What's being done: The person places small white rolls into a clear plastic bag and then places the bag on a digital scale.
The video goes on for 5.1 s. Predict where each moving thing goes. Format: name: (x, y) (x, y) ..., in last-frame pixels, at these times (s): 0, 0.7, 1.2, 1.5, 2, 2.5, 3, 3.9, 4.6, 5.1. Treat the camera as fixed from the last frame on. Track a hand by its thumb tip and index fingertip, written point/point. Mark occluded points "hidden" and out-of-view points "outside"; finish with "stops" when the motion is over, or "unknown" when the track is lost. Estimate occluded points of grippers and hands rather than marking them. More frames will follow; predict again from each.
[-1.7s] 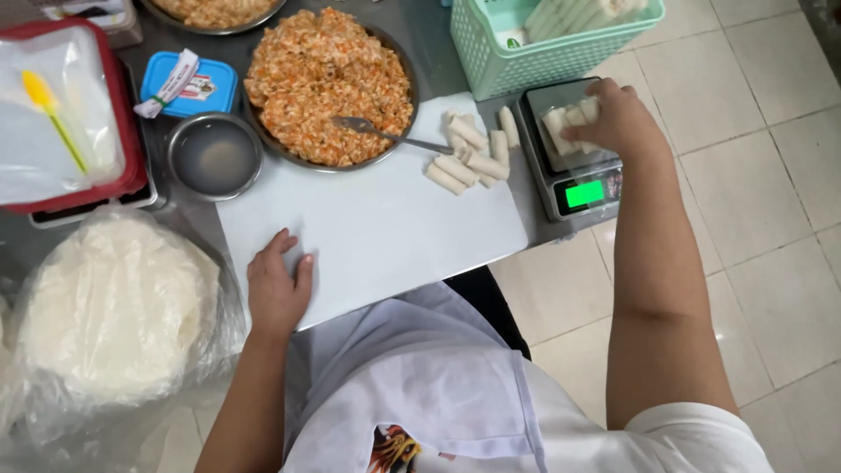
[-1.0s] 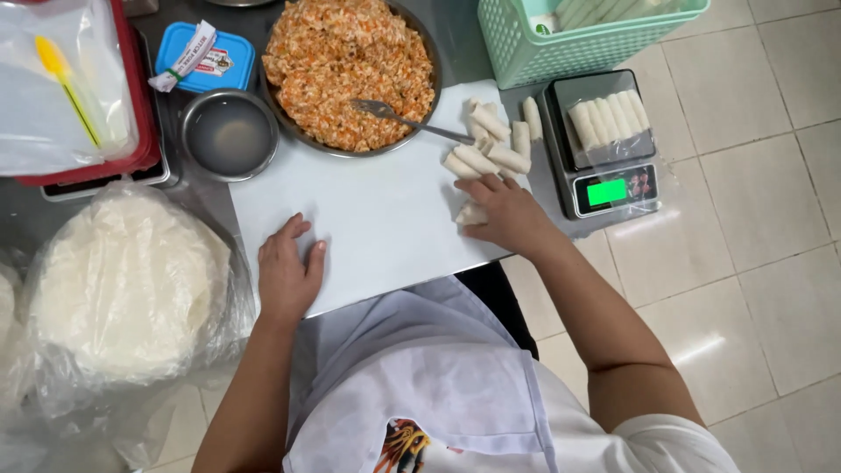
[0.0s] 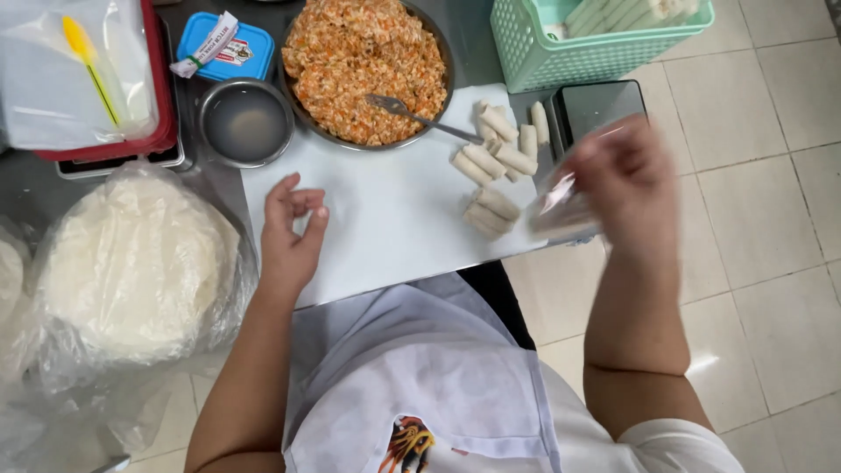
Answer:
clear plastic bag of rolls: (573, 197) (360, 220) stops
bunch of three white rolls: hidden (536, 169) (473, 185) (479, 197) (448, 184) (464, 198) (450, 198) (508, 244) (426, 258) (415, 238)
left hand: (322, 212)/(294, 178) (494, 228)/(506, 220) (470, 192)/(468, 172) (468, 201)/(468, 176) (441, 190)/(426, 176) (451, 210)/(453, 175) (448, 211)/(436, 177) (492, 265)/(485, 229) (384, 268)/(377, 247) (324, 255)/(300, 239)
right hand: (580, 145)/(597, 150) (536, 189)/(549, 163) (508, 218)/(491, 211) (505, 202)/(510, 185) (512, 191)/(532, 177) (488, 210)/(494, 211) (465, 214)/(480, 186) (511, 271)/(499, 230) (428, 289)/(435, 245) (422, 262)/(437, 219)

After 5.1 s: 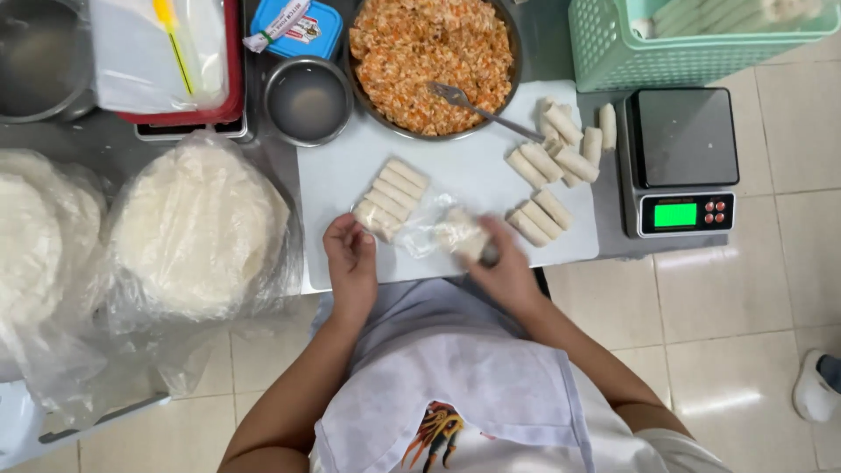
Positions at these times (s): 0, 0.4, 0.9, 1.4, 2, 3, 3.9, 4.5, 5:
bunch of three white rolls: (539, 218) (539, 218) (539, 218) (539, 218) (548, 209) (542, 194) (513, 235) (537, 270) (462, 237)
bunch of three white rolls: (461, 234) (450, 255) (426, 238) (426, 239) (421, 233) (421, 233) (421, 233) (421, 233) hidden
left hand: (366, 238)/(346, 219) (382, 236)/(352, 214) (450, 286)/(463, 274) (432, 253)/(421, 217) (542, 237)/(541, 236) (544, 198)/(541, 170) (514, 226)/(516, 209) (489, 296)/(502, 240) (422, 212)/(426, 190)
right hand: (462, 257)/(483, 216) (454, 278)/(463, 244) (445, 275)/(437, 219) (430, 272)/(433, 214) (559, 208)/(573, 200) (551, 210)/(573, 181) (521, 255)/(535, 176) (527, 293)/(528, 251) (451, 258)/(475, 229)

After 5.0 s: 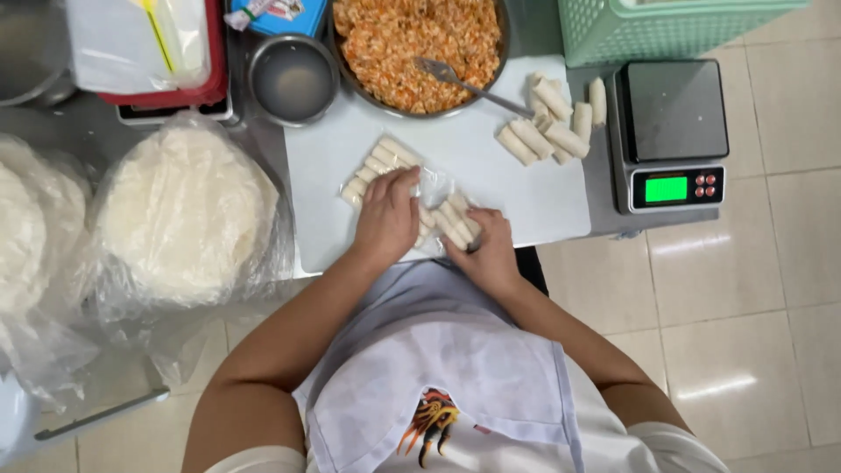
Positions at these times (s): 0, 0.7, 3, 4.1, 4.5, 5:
clear plastic bag of rolls: (398, 191) (395, 190) outside stops
clear plastic bag: hidden hidden hidden (134, 7) (378, 133) (423, 188)
left hand: (413, 197)/(416, 175) (484, 209)/(492, 196) (354, 197)/(361, 188) (148, 35)/(151, 34) (394, 190)/(396, 198) (348, 141)/(361, 158)
right hand: (445, 243)/(468, 213) (512, 223)/(502, 203) outside/(743, 0) (470, 211)/(470, 211) (416, 226)/(414, 178) (513, 148)/(483, 189)

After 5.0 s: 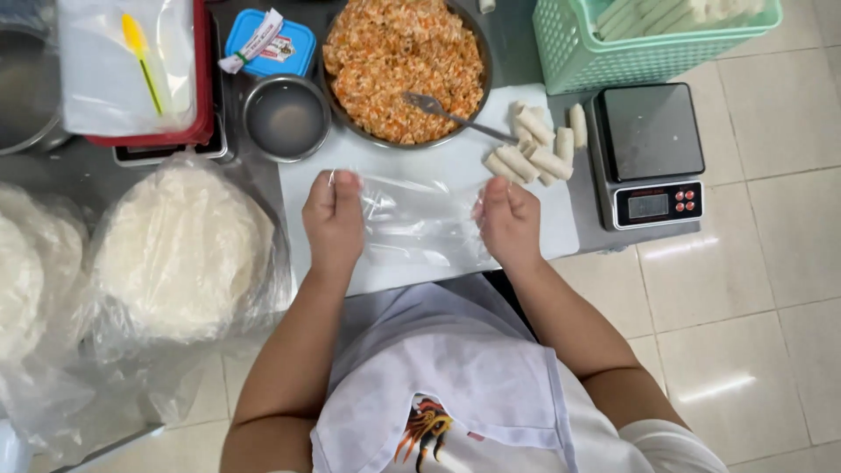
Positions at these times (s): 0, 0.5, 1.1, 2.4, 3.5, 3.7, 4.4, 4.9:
clear plastic bag: (418, 219) (398, 222) (398, 222) (398, 222) (385, 216) (392, 185) (435, 200) (426, 226)
bunch of three white rolls: (520, 163) (520, 163) (537, 161) (468, 195) (471, 226) (462, 229) (431, 193) (397, 206)
left hand: (342, 171)/(355, 186) (429, 177)/(427, 156) (522, 177)/(524, 177) (478, 202)/(466, 172) (449, 227)/(448, 229) (461, 231)/(455, 234) (519, 281)/(520, 272) (433, 207)/(390, 191)
right hand: (503, 174)/(475, 213) (548, 174)/(546, 162) (559, 169)/(565, 149) (492, 219)/(503, 190) (469, 246)/(469, 212) (457, 252)/(455, 224) (435, 212)/(453, 169) (413, 244)/(418, 195)

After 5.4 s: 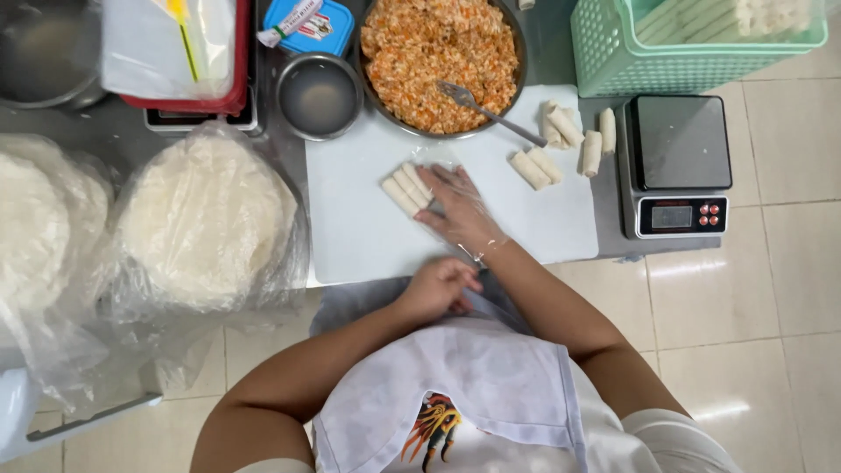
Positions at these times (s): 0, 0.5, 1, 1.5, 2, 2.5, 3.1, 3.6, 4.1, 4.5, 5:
bunch of three white rolls: (409, 189) (409, 191) (409, 193) (409, 193) (409, 193) (409, 193) (409, 193) (409, 193) (409, 193) (411, 208) (413, 227)
bunch of three white rolls: (536, 167) (536, 167) (559, 142) (545, 162) (522, 151) (518, 167) (516, 172) (562, 231) (487, 244) (452, 218) (437, 197)
left hand: (468, 273)/(473, 273) (438, 211)/(420, 175) (553, 181)/(569, 169) (527, 190)/(534, 164) (528, 142)/(505, 125) (520, 182)/(513, 138) (518, 182)/(509, 146) (547, 243)/(542, 219) (477, 212)/(473, 194) (406, 192)/(404, 178) (396, 196)/(377, 161)
right hand: (414, 218)/(418, 169) (449, 256)/(449, 205) (560, 133)/(565, 107) (562, 148)/(568, 116) (537, 173)/(557, 141) (527, 190)/(544, 152) (536, 202)/(548, 174) (548, 255)/(549, 204) (476, 263)/(481, 237) (451, 235)/(457, 208) (466, 217)/(461, 210)

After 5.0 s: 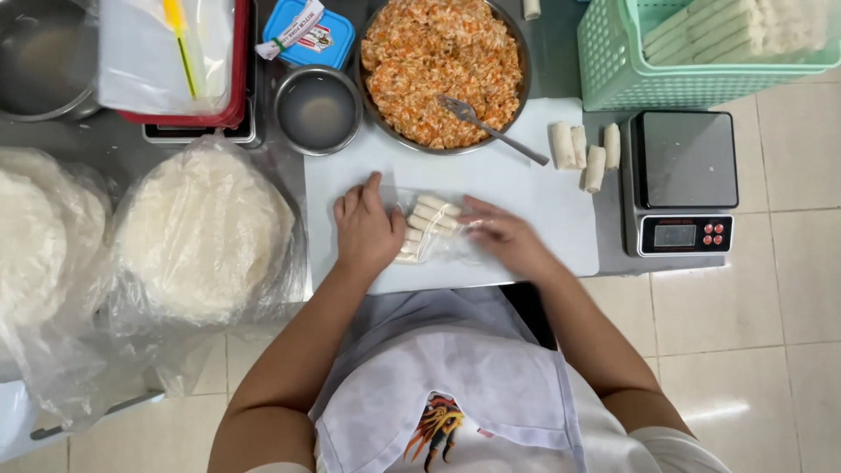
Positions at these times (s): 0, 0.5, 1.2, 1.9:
clear plastic bag: (428, 229) (443, 226) (500, 262) (707, 170)
bunch of three white rolls: (410, 244) (437, 254) (486, 273) (686, 155)
bunch of three white rolls: (435, 215) (457, 224) (495, 238) (725, 160)
left hand: (394, 210)/(376, 175) (458, 201)/(459, 169) (390, 202)/(383, 179) (400, 225)/(396, 202)
right hand: (465, 235)/(459, 227) (508, 184)/(476, 177) (534, 254)/(532, 214) (771, 245)/(783, 233)

